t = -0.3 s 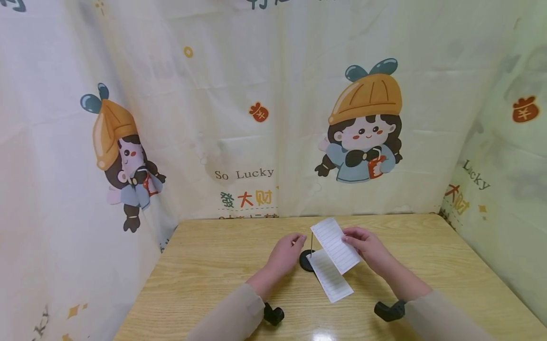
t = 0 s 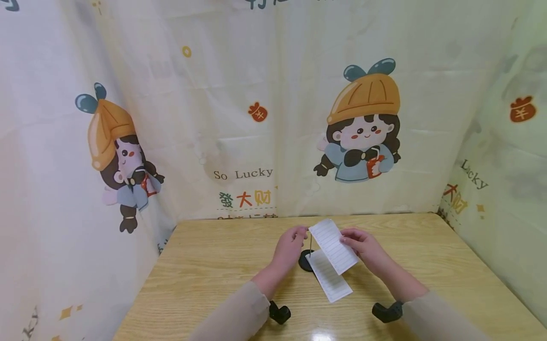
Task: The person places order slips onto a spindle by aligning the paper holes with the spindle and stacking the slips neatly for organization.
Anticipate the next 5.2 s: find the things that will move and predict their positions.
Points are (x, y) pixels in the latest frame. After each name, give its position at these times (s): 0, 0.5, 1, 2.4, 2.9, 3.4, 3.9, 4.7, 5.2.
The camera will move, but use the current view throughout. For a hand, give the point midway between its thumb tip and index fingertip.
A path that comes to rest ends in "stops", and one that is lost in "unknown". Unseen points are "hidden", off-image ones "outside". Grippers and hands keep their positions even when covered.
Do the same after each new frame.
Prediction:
white printed order slip: (334, 246) (333, 248) (332, 249) (330, 250) (329, 251) (329, 253) (327, 254) (329, 261) (328, 266)
left hand: (308, 229) (316, 231) (316, 232) (314, 234) (312, 233) (312, 234) (312, 235) (311, 243) (309, 251)
right hand: (341, 239) (338, 241) (338, 242) (337, 245) (337, 247) (336, 251) (335, 253) (335, 259) (336, 266)

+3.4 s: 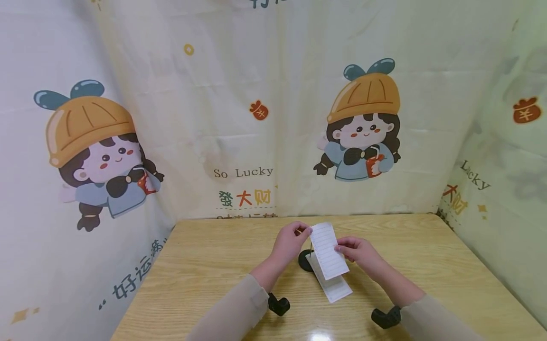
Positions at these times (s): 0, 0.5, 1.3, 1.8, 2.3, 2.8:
white printed order slip: (329, 251) (328, 252) (329, 259) (329, 265) (329, 271) (330, 274)
left hand: (312, 232) (313, 233) (311, 242) (309, 249) (308, 255) (308, 259)
right hand: (336, 249) (335, 251) (336, 257) (337, 265) (338, 272) (340, 276)

